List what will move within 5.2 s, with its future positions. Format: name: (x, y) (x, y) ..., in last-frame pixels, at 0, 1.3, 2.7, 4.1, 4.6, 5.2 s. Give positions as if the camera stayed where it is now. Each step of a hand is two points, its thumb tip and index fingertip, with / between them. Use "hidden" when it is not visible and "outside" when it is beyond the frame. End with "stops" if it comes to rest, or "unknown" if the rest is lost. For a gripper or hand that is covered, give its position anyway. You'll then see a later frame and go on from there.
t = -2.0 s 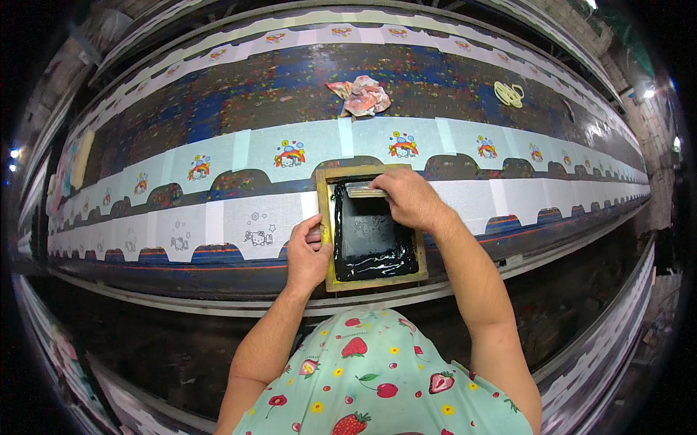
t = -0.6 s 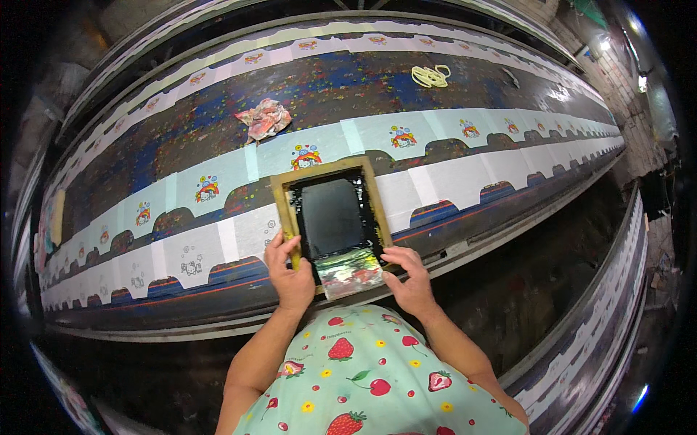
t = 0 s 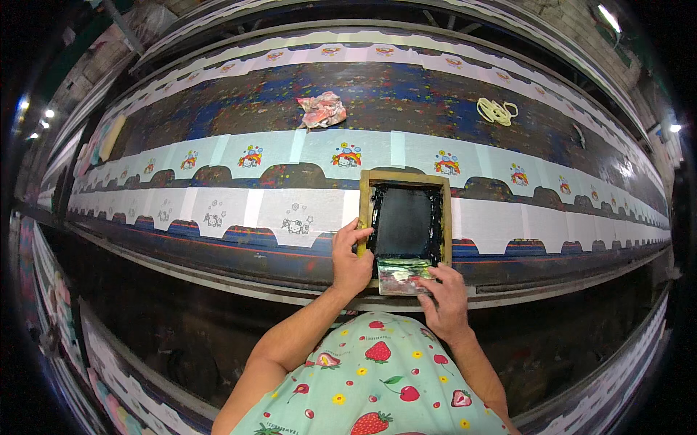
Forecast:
wooden screen-printing frame with black ink: (405, 228) (406, 228) (164, 225) (316, 272) (428, 330) (480, 332)
paint-stained squeegee: (404, 276) (403, 247) (187, 256) (244, 293) (338, 342) (404, 345)
left hand: (366, 252)/(370, 231) (367, 243)/(364, 223) (154, 265)/(134, 255) (257, 242)/(280, 207) (367, 292)/(414, 252) (432, 295)/(478, 266)
right hand: (421, 298)/(424, 281) (428, 255)/(413, 246) (335, 133)/(340, 115) (344, 275)/(329, 259) (403, 325)/(410, 298) (452, 310)/(455, 291)

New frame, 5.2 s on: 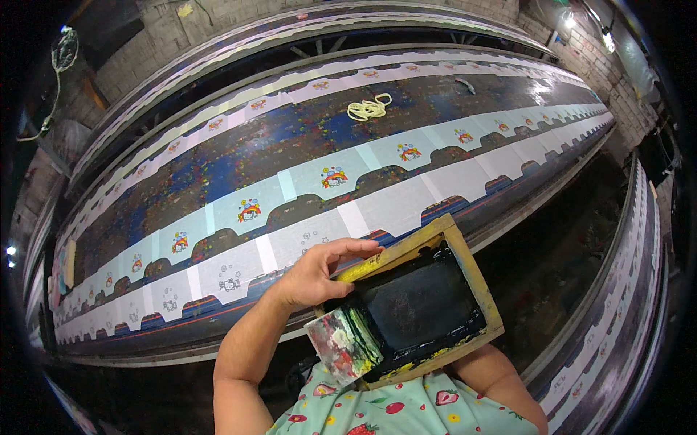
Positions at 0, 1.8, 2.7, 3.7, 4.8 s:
wooden screen-printing frame with black ink: (414, 302) (359, 178) (402, 210) (399, 215) (393, 222)
paint-stained squeegee: (344, 344) (384, 224) (425, 251) (423, 251) (411, 240)
left hand: (348, 290)/(376, 247) (320, 225)/(290, 198) (383, 246)/(381, 231) (380, 247)/(380, 234) (366, 250)/(347, 232)
right hand: (380, 296)/(373, 278) (428, 183)/(412, 173) (449, 229)/(444, 212) (445, 230)/(440, 214) (433, 238)/(418, 234)

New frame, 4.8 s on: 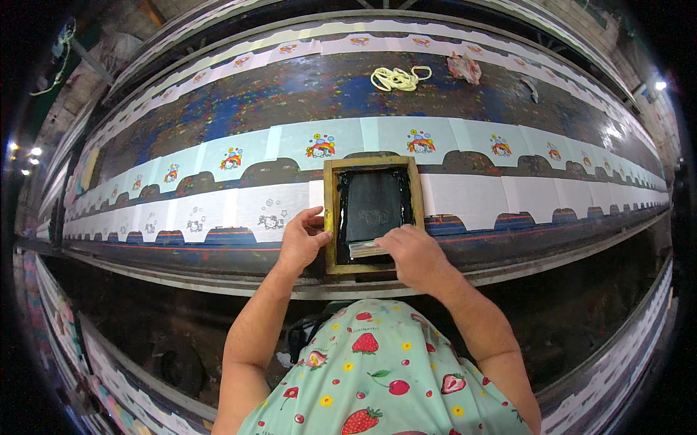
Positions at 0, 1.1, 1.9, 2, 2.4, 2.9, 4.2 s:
wooden screen-printing frame with black ink: (374, 215) (374, 217) (374, 219) (374, 218) (373, 217) (375, 211) (477, 205)
paint-stained squeegee: (370, 248) (377, 256) (372, 186) (370, 200) (369, 255) (376, 262) (482, 251)
left hand: (330, 236)/(321, 209) (319, 242)/(331, 221) (328, 261)/(332, 227) (328, 261)/(333, 226) (327, 256)/(331, 222) (333, 239)/(333, 215) (444, 231)/(449, 219)
right hand: (398, 256)/(381, 244) (406, 259)/(388, 250) (398, 193)/(378, 183) (396, 207)/(376, 197) (389, 269)/(374, 254) (406, 269)/(413, 245) (499, 269)/(501, 254)

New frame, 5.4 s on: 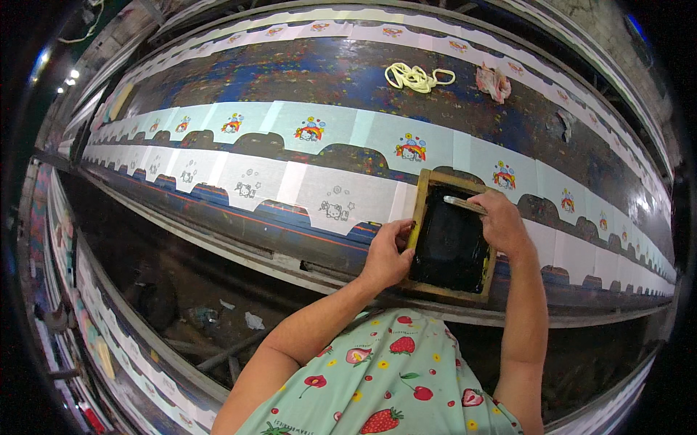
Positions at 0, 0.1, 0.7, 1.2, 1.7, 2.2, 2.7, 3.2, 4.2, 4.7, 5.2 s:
wooden screen-printing frame with black ink: (451, 236) (451, 236) (449, 238) (461, 234) (527, 251) (527, 253) (529, 250) (526, 256) (527, 257) (548, 254) (574, 264)
paint-stained squeegee: (465, 204) (461, 216) (438, 282) (449, 286) (517, 298) (520, 297) (525, 293) (540, 222) (522, 302) (536, 300) (565, 303)
left hand: (409, 250)/(407, 221) (407, 251)/(406, 222) (407, 253)/(407, 224) (411, 256)/(424, 236) (488, 273)/(502, 259) (492, 273)/(504, 258) (493, 268)/(498, 246) (495, 268)/(495, 236) (491, 276)/(503, 249) (510, 275)/(528, 261) (545, 282)/(558, 270)
right hand: (485, 217)/(472, 202) (482, 229)/(468, 215) (446, 304)/(442, 284) (474, 302)/(484, 286) (531, 311)/(541, 299) (535, 312)/(543, 299) (537, 303)/(532, 290) (554, 233)/(544, 218) (527, 319)/(535, 302) (549, 313)/(558, 299) (574, 316)/(581, 304)

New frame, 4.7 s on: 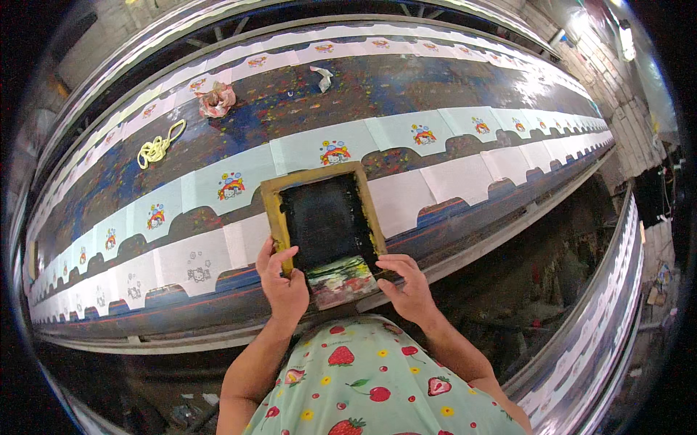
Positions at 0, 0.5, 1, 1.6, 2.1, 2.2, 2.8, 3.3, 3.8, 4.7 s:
wooden screen-printing frame with black ink: (325, 226) (390, 209) (391, 212) (392, 213) (394, 212) (393, 213) (392, 211) (398, 205) (463, 185) (464, 189)
paint-stained squeegee: (341, 282) (407, 258) (408, 256) (398, 216) (390, 195) (394, 208) (409, 258) (415, 256) (478, 226) (484, 218)
left hand: (291, 273)/(295, 250) (359, 252)/(363, 231) (361, 250)/(363, 229) (358, 241)/(344, 216) (360, 245)/(343, 214) (361, 245)/(343, 214) (362, 246)/(348, 220) (365, 250)/(368, 225) (440, 223)/(445, 204) (442, 217)/(430, 195)
right hand: (381, 284)/(380, 263) (441, 261)/(440, 244) (428, 275)/(423, 257) (425, 209)/(407, 206) (419, 194)/(397, 188) (423, 207)/(401, 201) (430, 273)/(416, 258) (448, 255)/(448, 238) (500, 231)/(500, 217) (500, 217)/(487, 212)

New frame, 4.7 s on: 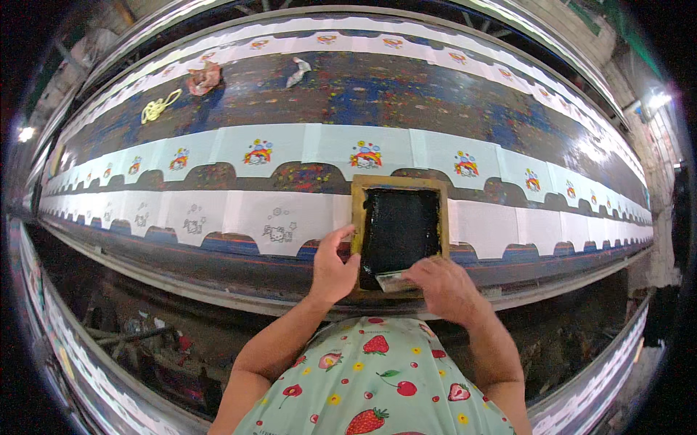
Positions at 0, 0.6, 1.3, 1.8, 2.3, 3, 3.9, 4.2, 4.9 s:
wooden screen-printing frame with black ink: (400, 236) (399, 240) (398, 236) (404, 230) (482, 234) (484, 236) (482, 242) (479, 242) (487, 236)
paint-stained squeegee: (399, 281) (402, 205) (393, 285) (400, 287) (479, 282) (487, 280) (485, 208) (485, 246) (490, 281)
left hand: (355, 256)/(350, 227) (354, 260)/(344, 220) (354, 255)/(348, 218) (355, 263)/(365, 235) (441, 262)/(454, 241) (449, 260)/(459, 241) (445, 258)/(444, 227) (445, 259)/(443, 225) (446, 264)/(453, 238)
right hand: (423, 290)/(407, 276) (427, 213)/(410, 201) (404, 306)/(393, 286) (434, 297)/(442, 278) (499, 294)/(505, 278) (491, 300)/(492, 285) (503, 215)/(493, 205) (501, 256)/(492, 245) (503, 291)/(510, 273)

